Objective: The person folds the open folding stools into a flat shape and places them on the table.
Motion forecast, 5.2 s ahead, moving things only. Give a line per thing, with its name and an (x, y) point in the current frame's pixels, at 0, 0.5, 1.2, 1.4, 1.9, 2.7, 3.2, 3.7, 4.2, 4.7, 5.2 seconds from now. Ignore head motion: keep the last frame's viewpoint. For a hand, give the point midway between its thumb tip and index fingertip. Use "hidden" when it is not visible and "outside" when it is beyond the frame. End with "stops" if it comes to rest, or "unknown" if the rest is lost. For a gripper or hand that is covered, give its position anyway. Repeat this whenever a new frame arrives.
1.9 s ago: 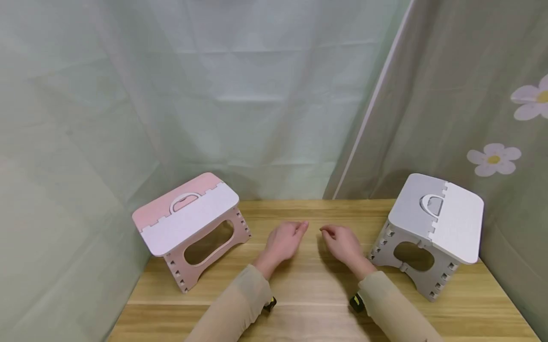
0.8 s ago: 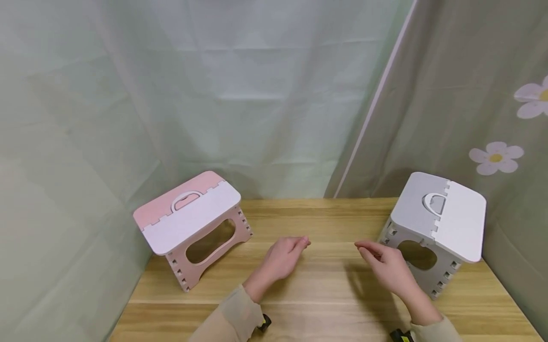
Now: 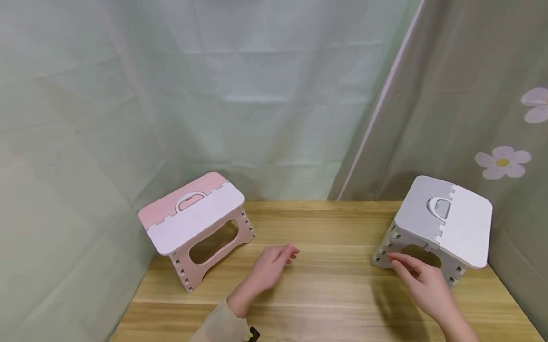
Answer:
grey and white folding stool: (437, 234) (437, 234) (437, 234) (437, 234) (437, 234) (424, 231) (413, 226) (404, 223) (399, 224) (386, 227) (385, 228)
left hand: (286, 250) (281, 251) (289, 253) (289, 253) (293, 255) (299, 256) (304, 259) (323, 266) (327, 261) (329, 255) (332, 258)
right hand: (381, 258) (395, 264) (456, 277) (461, 274) (448, 267) (421, 266) (391, 260) (370, 257) (369, 255) (345, 256) (348, 258)

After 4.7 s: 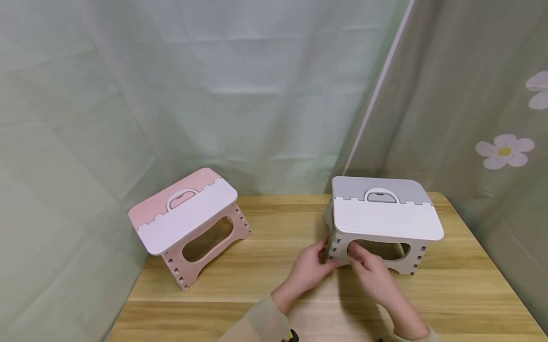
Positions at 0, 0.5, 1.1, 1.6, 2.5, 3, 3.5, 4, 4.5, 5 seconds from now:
grey and white folding stool: (383, 222) (381, 223) (382, 222) (379, 223) (357, 223) (336, 224) stops
left hand: (325, 251) (328, 254) (327, 250) (324, 249) (306, 251) (289, 255) (287, 255) (284, 259) stops
right hand: (342, 251) (344, 253) (359, 252) (400, 262) (368, 264) (353, 263) stops

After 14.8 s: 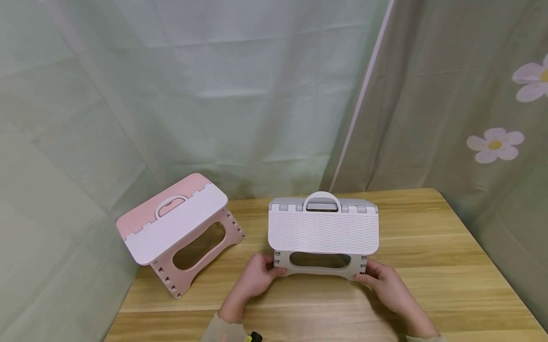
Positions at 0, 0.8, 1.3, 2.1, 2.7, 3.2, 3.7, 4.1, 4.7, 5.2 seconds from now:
grey and white folding stool: (322, 236) (323, 237) (323, 238) (323, 240) (323, 239) (322, 237) (322, 238) (322, 237) (327, 240) (335, 230)
left hand: (279, 269) (279, 269) (278, 262) (276, 264) (274, 259) (274, 259) (274, 259) (276, 257) (279, 260) (290, 262)
right hand: (345, 270) (344, 270) (344, 268) (345, 267) (350, 264) (349, 263) (349, 263) (348, 264) (350, 265) (365, 261)

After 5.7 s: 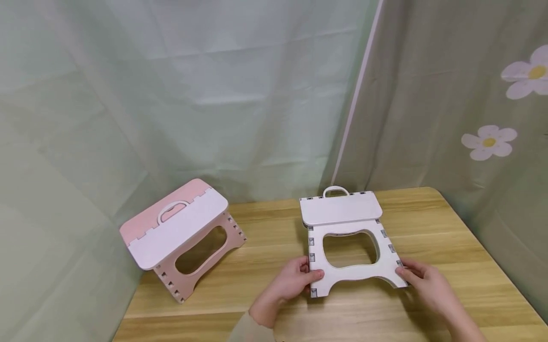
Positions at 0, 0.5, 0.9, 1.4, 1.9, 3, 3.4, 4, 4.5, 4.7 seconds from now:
grey and white folding stool: (348, 238) (381, 244) (392, 247) stops
left hand: (314, 273) (346, 273) (358, 278) (355, 285) (355, 284) (312, 267) (263, 262) (195, 278) (162, 286) (157, 280)
right hand: (389, 264) (426, 264) (441, 264) (443, 268) (442, 268) (421, 242) (386, 235) (362, 235) (364, 237) (367, 239)

